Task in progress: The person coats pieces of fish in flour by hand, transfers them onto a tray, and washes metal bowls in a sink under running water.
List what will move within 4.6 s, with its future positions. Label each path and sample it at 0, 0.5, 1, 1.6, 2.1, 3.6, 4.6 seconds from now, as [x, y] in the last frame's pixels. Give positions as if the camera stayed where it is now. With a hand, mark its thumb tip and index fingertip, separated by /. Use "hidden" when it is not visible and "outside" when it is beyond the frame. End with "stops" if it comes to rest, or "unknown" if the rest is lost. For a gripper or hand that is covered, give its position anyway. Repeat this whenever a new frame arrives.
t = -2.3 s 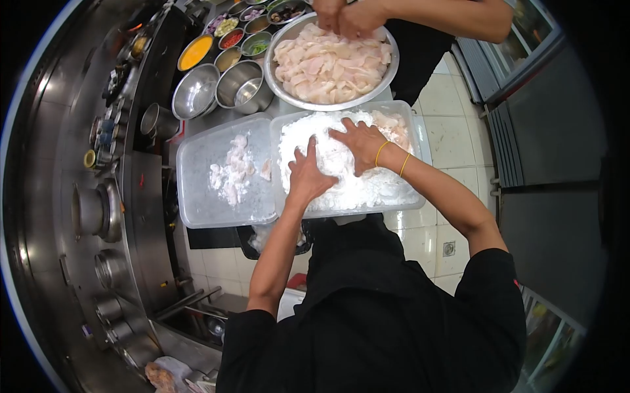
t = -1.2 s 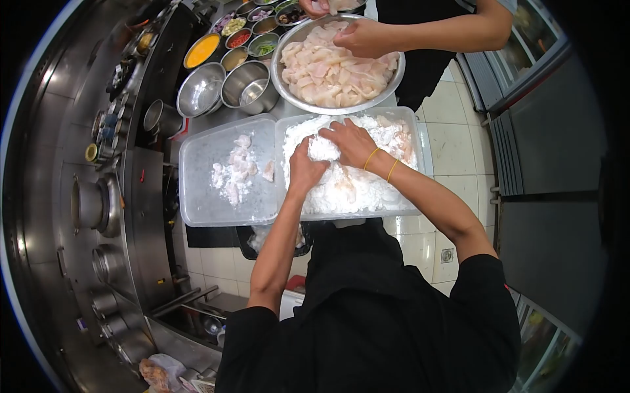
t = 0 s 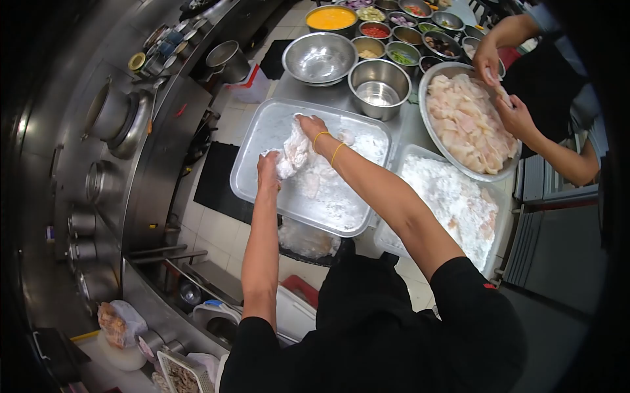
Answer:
handful of flour-coated fish pieces: [479, 214] [479, 214] [472, 212] [446, 188] [443, 189] [454, 204] [453, 210]
left hand: [278, 152]/[276, 148] [255, 154]/[245, 149] [391, 190]/[396, 170] [457, 198]/[452, 176] [431, 193]/[428, 179] [442, 223]/[447, 191] [438, 222]/[452, 188]
right hand: [295, 116]/[310, 117] [316, 137]/[322, 120] [465, 236]/[493, 199] [447, 214]/[461, 185] [467, 211]/[473, 190] [458, 230]/[478, 192] [458, 237]/[471, 195]

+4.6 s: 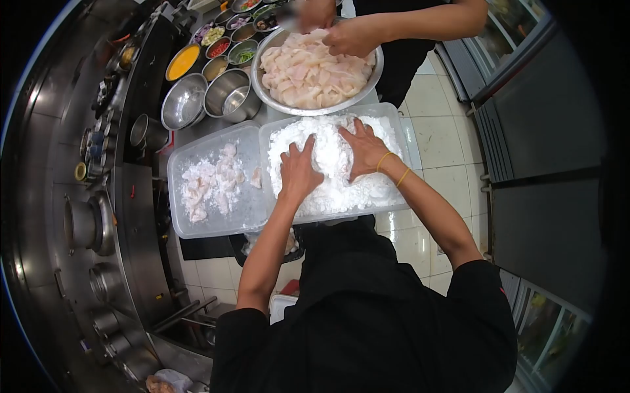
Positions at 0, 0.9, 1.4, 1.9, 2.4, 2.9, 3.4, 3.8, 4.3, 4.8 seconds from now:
handful of flour-coated fish pieces: [332, 154] [326, 148] [331, 144] [322, 138] [236, 151] [214, 184] [194, 187] [213, 183] stops
small clump of floured fish pieces: hidden hidden hidden hidden hidden hidden hidden hidden [345, 146] [286, 146]
left hand: [316, 175]/[311, 137] [303, 169]/[291, 143] [314, 164]/[311, 129] [310, 156]/[302, 136] [234, 168]/[223, 156] [206, 203]/[201, 193] [189, 209]/[182, 203] [225, 187]/[220, 176] [324, 157]/[324, 138] [281, 148]/[282, 139]
right hand: [352, 175]/[343, 129] [359, 152]/[358, 122] [354, 157]/[340, 125] [351, 150]/[341, 120] [247, 154]/[240, 124] [208, 162]/[209, 150] [198, 178]/[189, 166] [323, 161]/[308, 136] [371, 150]/[369, 133] [294, 155]/[289, 127]

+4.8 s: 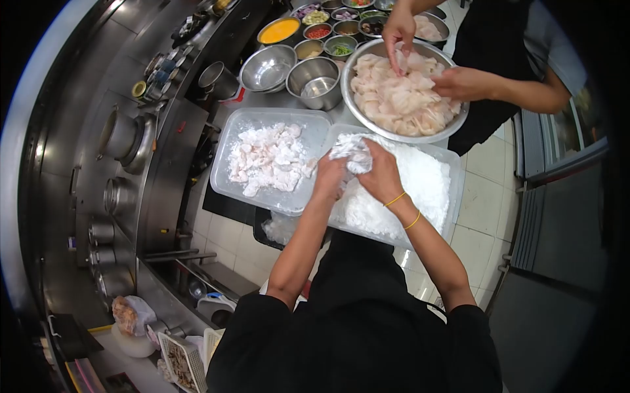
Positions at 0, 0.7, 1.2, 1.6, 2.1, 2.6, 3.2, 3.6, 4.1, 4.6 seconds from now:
small clump of floured fish pieces: [350, 152] [267, 137] hidden hidden hidden hidden hidden hidden hidden hidden
bunch of fish slices: hidden [385, 100] [398, 100] [401, 101] [403, 90] [406, 76] [392, 179] [398, 190] [384, 179] [375, 172]
left hand: [347, 152]/[351, 145] [255, 118]/[250, 111] [383, 76]/[375, 71] [404, 76]/[394, 78] [401, 73]/[401, 82] [389, 69]/[396, 72] [385, 188]/[379, 167] [365, 194]/[368, 170] [354, 175]/[363, 151] [363, 163]/[367, 142]
right hand: [357, 165]/[364, 138] [396, 150]/[414, 136] [418, 93]/[449, 102] [413, 85]/[438, 96] [409, 79]/[423, 88] [401, 77]/[420, 73] [404, 192]/[417, 171] [425, 215]/[426, 181] [418, 195]/[420, 161] [396, 180]/[391, 155]

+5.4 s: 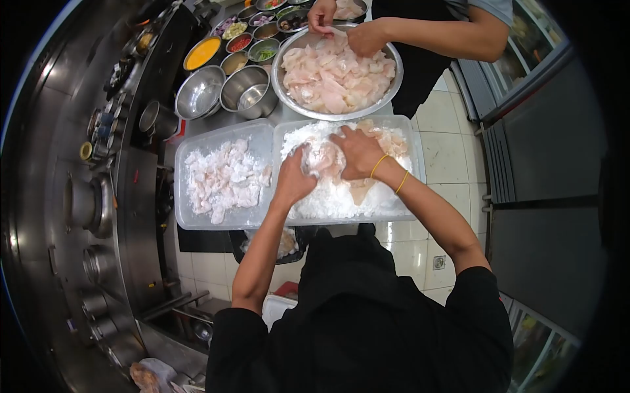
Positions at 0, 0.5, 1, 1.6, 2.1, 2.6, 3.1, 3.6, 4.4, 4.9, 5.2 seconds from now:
bunch of fish slices: [323, 157] [318, 152] [323, 150] [321, 150] [317, 150] [319, 152] [326, 165] [309, 152] [313, 164] [323, 160] [318, 150]
left hand: [315, 175]/[307, 144] [312, 169]/[303, 144] [319, 168]/[311, 145] [315, 166]/[305, 149] [316, 162]/[310, 142] [318, 165]/[309, 141] [320, 184]/[309, 153] [301, 171]/[297, 148] [298, 187]/[288, 160] [314, 174]/[306, 141] [318, 162]/[315, 140]
right hand: [348, 169]/[333, 141] [343, 163]/[329, 147] [345, 163]/[326, 136] [342, 167]/[337, 137] [330, 162]/[319, 136] [333, 165]/[320, 140] [349, 166]/[323, 138] [338, 152]/[320, 133] [338, 168]/[321, 147] [348, 166]/[330, 147] [336, 158]/[321, 137]

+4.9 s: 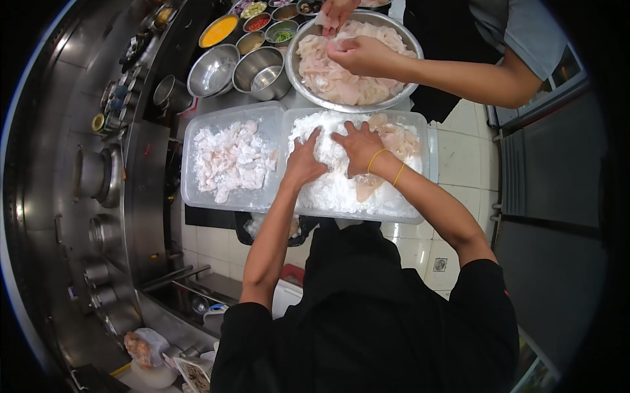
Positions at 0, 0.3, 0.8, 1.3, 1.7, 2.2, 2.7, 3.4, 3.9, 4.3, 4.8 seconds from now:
bunch of fish slices: [331, 150] [327, 140] [234, 139] [191, 179] [193, 180] [199, 157] [210, 162] stops
bunch of fish slices: [398, 143] [398, 143] [398, 143] [398, 143] [398, 143] [398, 143] [398, 143] [368, 153] [333, 149] [349, 150] [339, 143]
left hand: [320, 165]/[315, 129] [325, 153]/[324, 130] [232, 154]/[223, 133] [190, 190]/[180, 180] [187, 198]/[179, 189] [196, 170]/[189, 163] [189, 156]/[183, 150] [368, 170]/[366, 141] [312, 153]/[309, 140] [337, 173]/[326, 140] [337, 157]/[328, 135]
right hand: [356, 160]/[339, 138] [343, 151]/[331, 127] [236, 148]/[227, 130] [193, 174]/[182, 169] [191, 150]/[186, 142] [194, 143]/[187, 138] [277, 119]/[274, 104] [370, 172]/[376, 134] [361, 165]/[362, 141] [367, 165]/[381, 120] [347, 163]/[352, 130]

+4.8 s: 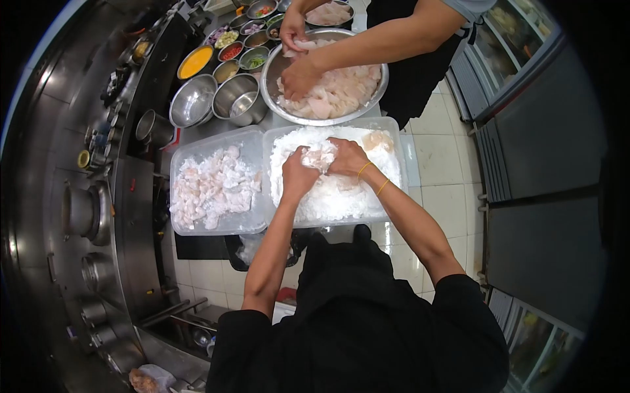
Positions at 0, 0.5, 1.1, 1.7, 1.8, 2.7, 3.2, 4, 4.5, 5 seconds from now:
left hand: [317, 169]/[307, 149] [305, 178]/[291, 152] [313, 161]/[301, 142] [320, 161]/[309, 142] [314, 170]/[304, 150] [317, 162]/[307, 142] [313, 166]/[301, 143] [298, 169]/[288, 153] [302, 167]/[287, 149] [306, 169]/[286, 148]
right hand: [327, 173]/[329, 142] [363, 163]/[355, 134] [341, 158]/[344, 146] [330, 166]/[333, 141] [337, 166]/[342, 144] [336, 165]/[332, 139] [340, 161]/[334, 139] [352, 153]/[351, 140] [332, 165]/[321, 146] [351, 174]/[338, 145]

